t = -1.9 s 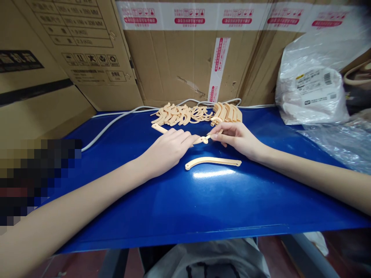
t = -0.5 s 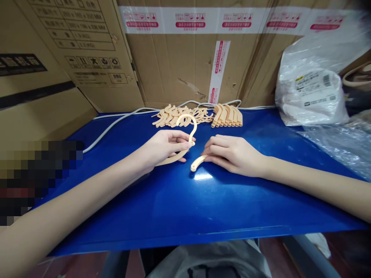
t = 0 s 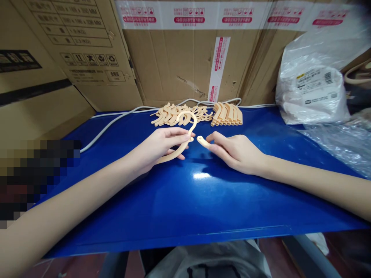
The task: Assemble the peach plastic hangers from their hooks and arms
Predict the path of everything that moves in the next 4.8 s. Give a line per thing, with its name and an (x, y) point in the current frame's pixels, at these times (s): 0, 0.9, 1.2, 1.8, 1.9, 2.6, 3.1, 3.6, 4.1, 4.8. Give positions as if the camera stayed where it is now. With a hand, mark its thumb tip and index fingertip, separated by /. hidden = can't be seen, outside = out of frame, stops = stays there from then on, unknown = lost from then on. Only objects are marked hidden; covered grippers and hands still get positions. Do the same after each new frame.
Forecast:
peach plastic hanger arm: (169, 157) (172, 162) (172, 161) (175, 159) (175, 159) (173, 160) (175, 161) (177, 159) (177, 153) (182, 155)
peach plastic hanger hook: (191, 114) (199, 125) (198, 120) (199, 118) (199, 118) (197, 121) (197, 122) (200, 123) (198, 127) (197, 130)
peach plastic hanger arm: (211, 148) (207, 151) (206, 151) (206, 152) (206, 152) (206, 151) (206, 150) (206, 151) (211, 136) (205, 128)
left hand: (196, 138)/(196, 138) (197, 146)/(200, 146) (198, 144)/(198, 144) (198, 142)/(198, 145) (198, 142)/(199, 145) (196, 143)/(199, 146) (197, 145)/(198, 147) (198, 145)/(197, 150) (200, 150)/(192, 152) (201, 155)/(197, 154)
right hand: (209, 148)/(207, 148) (204, 155)/(204, 150) (204, 156)/(203, 149) (204, 156)/(208, 153) (204, 155)/(208, 153) (204, 153)/(207, 154) (203, 153)/(207, 156) (204, 155)/(211, 157) (208, 145)/(210, 141) (206, 147)/(200, 144)

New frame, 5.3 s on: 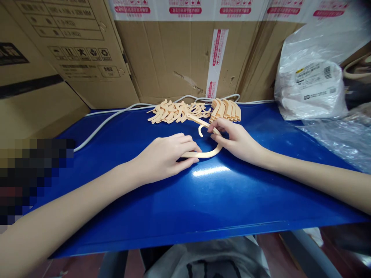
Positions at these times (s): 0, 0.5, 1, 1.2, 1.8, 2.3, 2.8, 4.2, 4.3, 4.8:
peach plastic hanger arm: (200, 155) (201, 153) (200, 153) (198, 153) (198, 156) (197, 158) (197, 158) (201, 152) (204, 148) (209, 147)
peach plastic hanger hook: (202, 127) (201, 128) (199, 135) (199, 135) (197, 136) (196, 138) (196, 137) (202, 134) (206, 130) (210, 128)
peach plastic hanger arm: (203, 123) (204, 125) (203, 132) (201, 131) (199, 131) (199, 132) (200, 132) (205, 128) (209, 124) (215, 124)
small peach plastic hanger clip: hidden hidden hidden hidden (158, 116) (154, 118) (153, 119) (148, 93) (149, 94) (175, 146)
left hand: (197, 158)/(199, 157) (196, 155)/(197, 154) (175, 126)/(173, 119) (167, 125)/(161, 114) (158, 123)/(155, 126) (159, 122)/(153, 120) (152, 122)/(150, 120) (144, 113)/(149, 105) (151, 119)/(155, 112) (165, 135)/(165, 140)
right hand: (214, 136)/(210, 134) (213, 135)/(210, 134) (210, 138)/(206, 133) (203, 151)/(197, 144) (204, 158)/(204, 158) (205, 161)/(204, 160) (205, 161)/(203, 159) (207, 156)/(205, 156) (208, 153)/(207, 153) (211, 151)/(215, 152)

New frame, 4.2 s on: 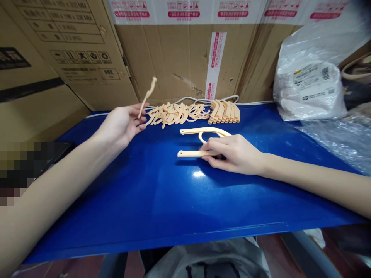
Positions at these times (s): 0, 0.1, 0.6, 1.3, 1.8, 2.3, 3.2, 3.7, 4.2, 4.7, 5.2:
peach plastic hanger arm: (200, 154) (203, 149) (208, 149) (208, 146) (208, 146) (204, 151) stops
peach plastic hanger hook: (201, 135) (204, 131) (209, 129) (212, 128) (211, 132) (210, 130) (211, 127) (211, 128) (211, 127) (209, 129) (207, 133)
peach plastic hanger arm: (203, 130) (208, 126) (213, 126) (216, 124) (214, 130) (213, 124) (215, 119) (216, 119) (216, 119) (216, 121) (212, 127)
small peach plastic hanger clip: (147, 95) (148, 96) (174, 148) (180, 148) (183, 140) (187, 149) (185, 149) (186, 150) (187, 152) (187, 153) hidden
left hand: (143, 115)/(148, 107) (150, 120)/(155, 114) (164, 136)/(164, 141) (187, 150)/(183, 151) (187, 140)/(184, 145) (192, 141)/(183, 157) (199, 154)/(181, 158) (195, 155)/(180, 161) (195, 156)/(180, 161) (193, 157)/(181, 161) (192, 156)/(178, 155)
right hand: (205, 157)/(204, 157) (207, 155)/(206, 155) (210, 153)/(213, 153) (203, 149)/(206, 151) (201, 152)/(207, 152) (203, 155)/(201, 152) (203, 154)/(198, 148) (203, 156)/(198, 148) (202, 156)/(198, 148) (202, 157)/(199, 149) (202, 158)/(197, 152)

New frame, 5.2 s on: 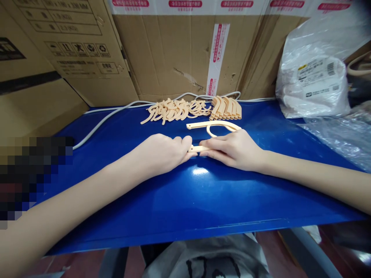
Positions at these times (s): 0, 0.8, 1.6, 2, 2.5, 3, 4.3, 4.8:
small peach plastic hanger clip: hidden hidden hidden hidden hidden hidden (181, 148) (197, 138)
left hand: (192, 152)/(178, 152) (190, 154)/(180, 159) (189, 155)/(180, 159) (190, 154)/(198, 138) (191, 154)/(200, 138) (190, 156)/(200, 142) (186, 151)/(187, 152) (198, 154)/(197, 141)

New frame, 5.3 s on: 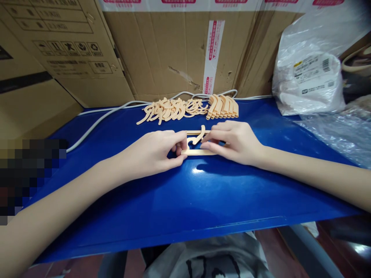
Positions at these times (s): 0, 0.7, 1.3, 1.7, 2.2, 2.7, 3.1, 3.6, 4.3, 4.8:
peach plastic hanger arm: (203, 152) (201, 154) (201, 154) (196, 156) (183, 161) (173, 138) (169, 135) (170, 134) (169, 134) (178, 131)
peach plastic hanger hook: (205, 129) (206, 126) (200, 133) (194, 143) (197, 149) (184, 148) (181, 144) (181, 145) (180, 145) hidden
peach plastic hanger arm: (206, 132) (210, 122) (204, 130) (199, 138) (204, 157) (183, 161) (180, 159) (180, 158) (180, 158) (185, 156)
small peach plastic hanger clip: (195, 141) (196, 148) (184, 149) (186, 144) (190, 144) (184, 137) (181, 133) (182, 133) (181, 133) hidden
small peach plastic hanger clip: hidden hidden hidden hidden hidden (150, 116) (150, 113) (155, 116) (188, 107) (197, 132)
left hand: (185, 155)/(183, 155) (188, 160)/(191, 147) (178, 155)/(191, 153) (178, 142)/(177, 142) (190, 150)/(184, 145) (174, 140)/(180, 137) (157, 121)/(147, 120) (163, 123)/(156, 124) (173, 119)/(167, 126) (205, 157)/(193, 163)
right hand: (202, 144)/(205, 145) (213, 126)/(215, 125) (206, 133)/(204, 131) (203, 143)/(196, 136) (206, 143)/(196, 140) (202, 165)/(202, 154) (202, 162)/(199, 153) (202, 158)/(201, 154) (205, 142)/(192, 122) (210, 137)/(193, 125)

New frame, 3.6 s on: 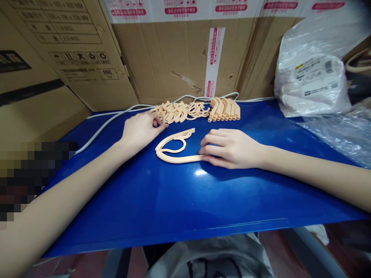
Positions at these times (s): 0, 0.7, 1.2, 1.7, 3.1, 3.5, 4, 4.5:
peach plastic hanger arm: (172, 137) (171, 137) (180, 134) hidden (188, 129) stops
peach plastic hanger arm: (182, 160) (183, 159) (187, 158) (188, 158) (188, 145) (191, 146) (192, 143) (195, 146)
small peach plastic hanger clip: (159, 119) (190, 111) (198, 135) (206, 135) hidden (208, 138) (206, 138) (208, 141)
left hand: (166, 125)/(159, 127) (176, 123)/(170, 129) (207, 158)/(195, 165) (201, 161)/(199, 155) (191, 146)/(187, 148) (195, 146)/(191, 148) (194, 145)/(191, 147) (195, 149)/(197, 148)
right hand: (203, 159)/(203, 155) (207, 144)/(194, 125) (211, 139)/(195, 128) (204, 145)/(211, 138) (204, 138)/(210, 146) (207, 134)/(212, 141) (205, 139)/(207, 140) (201, 148)/(204, 146)

